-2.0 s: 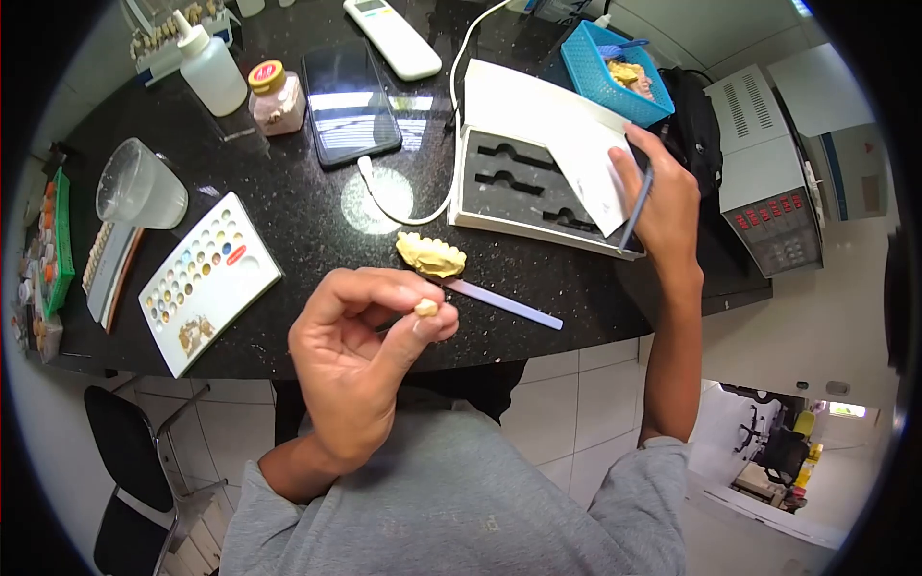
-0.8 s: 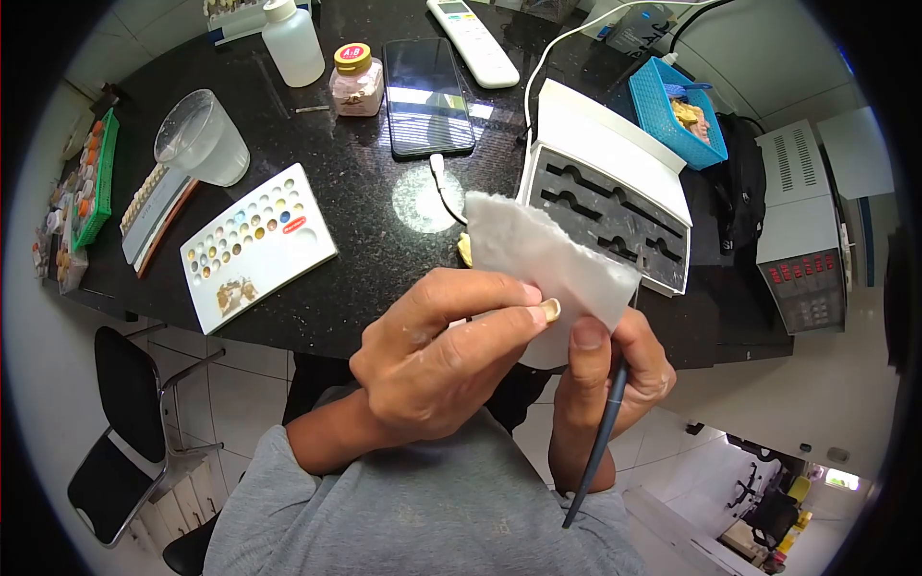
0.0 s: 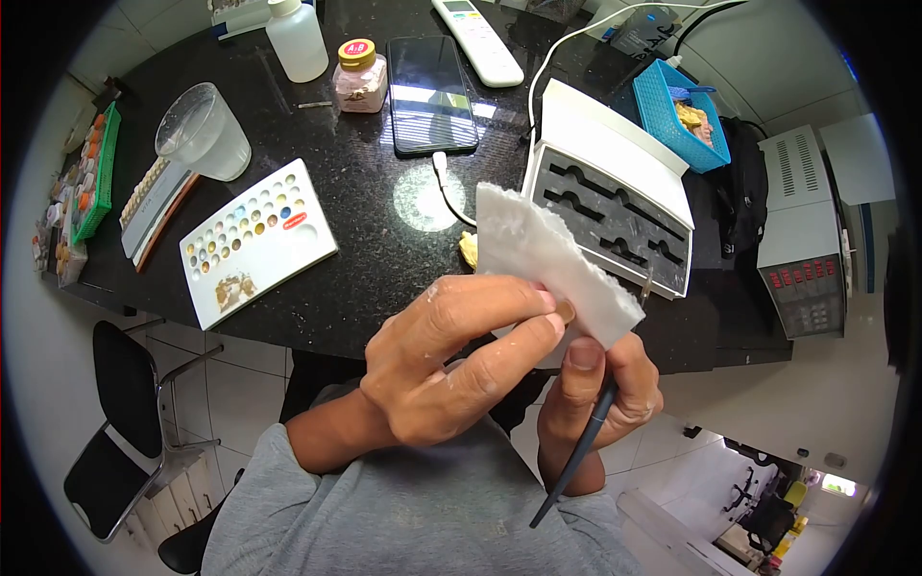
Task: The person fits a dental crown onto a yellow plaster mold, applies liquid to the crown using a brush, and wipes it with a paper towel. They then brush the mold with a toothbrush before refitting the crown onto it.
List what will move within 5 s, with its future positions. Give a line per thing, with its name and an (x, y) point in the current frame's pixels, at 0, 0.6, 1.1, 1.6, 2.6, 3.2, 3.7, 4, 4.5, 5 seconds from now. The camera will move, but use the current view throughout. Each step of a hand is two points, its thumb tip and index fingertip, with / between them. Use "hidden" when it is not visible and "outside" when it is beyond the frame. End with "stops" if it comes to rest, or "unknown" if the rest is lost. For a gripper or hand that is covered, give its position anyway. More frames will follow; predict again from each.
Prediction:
small ivory dental crown: (563, 310) (403, 268) (417, 272) (409, 276) stops
yellow plaster dental mold: (470, 249) (470, 249) (470, 249) (470, 249) (470, 249) (470, 249) (470, 249) (499, 265) (360, 222) (360, 284)
large white paper towel: (550, 262) (659, 217) stops
small folded white paper towel: hidden (565, 331) (550, 317) (650, 248) (622, 226) stops
thin dark-handled brush: (585, 436) (724, 267) (624, 370) (699, 303) (630, 206) (623, 201) stops
red and clear toothbrush: hidden hidden hidden hidden hidden hidden hidden (712, 155) (637, 262) (577, 258)
left hand: (539, 325)/(548, 318) (397, 277)/(391, 271) (397, 283)/(405, 274) (395, 288)/(402, 278) (359, 314)/(339, 324) (378, 289)/(358, 265) (427, 284)/(411, 239) (480, 287)/(516, 246) (338, 232)/(340, 156) (318, 279)/(362, 226)
right hand: (568, 338)/(572, 307) (698, 186)/(690, 187) (583, 313)/(597, 280) (673, 233)/(682, 215) (689, 204)/(702, 193) outside unknown

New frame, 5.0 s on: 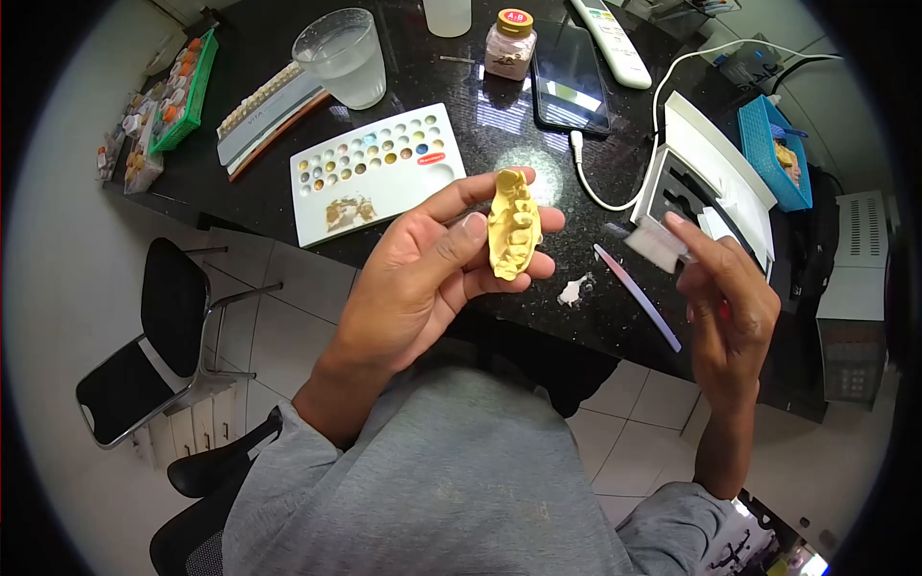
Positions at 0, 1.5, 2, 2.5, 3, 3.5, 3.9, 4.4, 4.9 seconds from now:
small ivory dental crown: (535, 238) (535, 238) (535, 238) (535, 237) (574, 239) (586, 276) (581, 273) stops
yellow plaster dental mold: (513, 225) (476, 266) (476, 242) (476, 242) (476, 242) hidden hidden hidden hidden
red and clear toothbrush: (680, 259) (705, 195) (709, 216) stops
left hand: (484, 206)/(520, 174) (471, 277)/(460, 247) (505, 261)/(515, 216) (522, 242)/(528, 223) (571, 259)/(576, 228) (580, 292)/(585, 255) (571, 285)/(583, 255) (574, 286)/(584, 253) (574, 280)/(573, 253)
right hand: (692, 269)/(680, 222) (691, 204)/(701, 155) (639, 305)/(658, 254) (670, 314)/(689, 274) (663, 281)/(649, 261) (630, 261)/(612, 234) (597, 288)/(606, 246) (579, 298)/(603, 261) (577, 292)/(598, 258)

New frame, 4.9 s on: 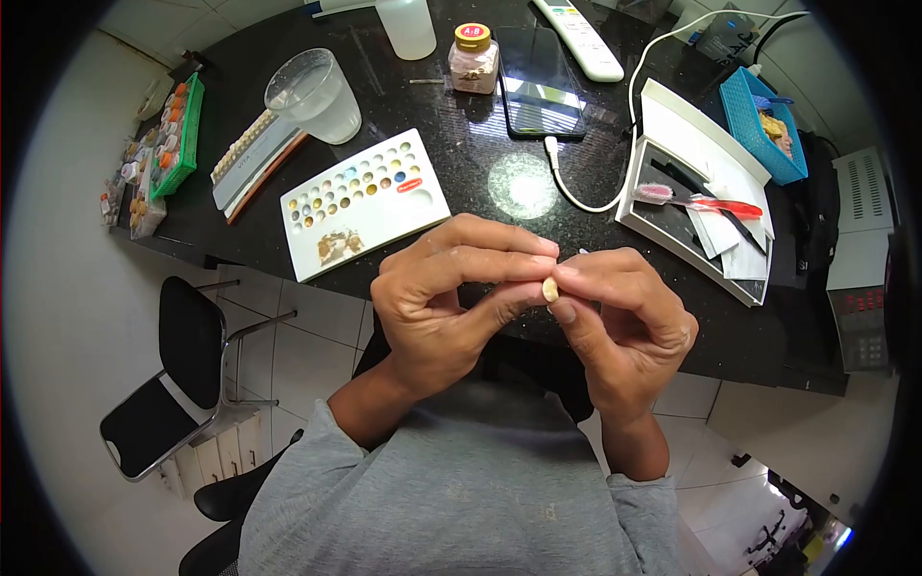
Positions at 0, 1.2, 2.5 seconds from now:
small ivory dental crown: (550, 289) (588, 282) (571, 297)
yellow plaster dental mold: hidden (469, 257) (550, 287)
left hand: (545, 294)/(539, 268) (467, 281)/(453, 231) (492, 281)/(529, 232)
right hand: (549, 305)/(563, 270) (583, 291)/(590, 266) (559, 310)/(572, 280)

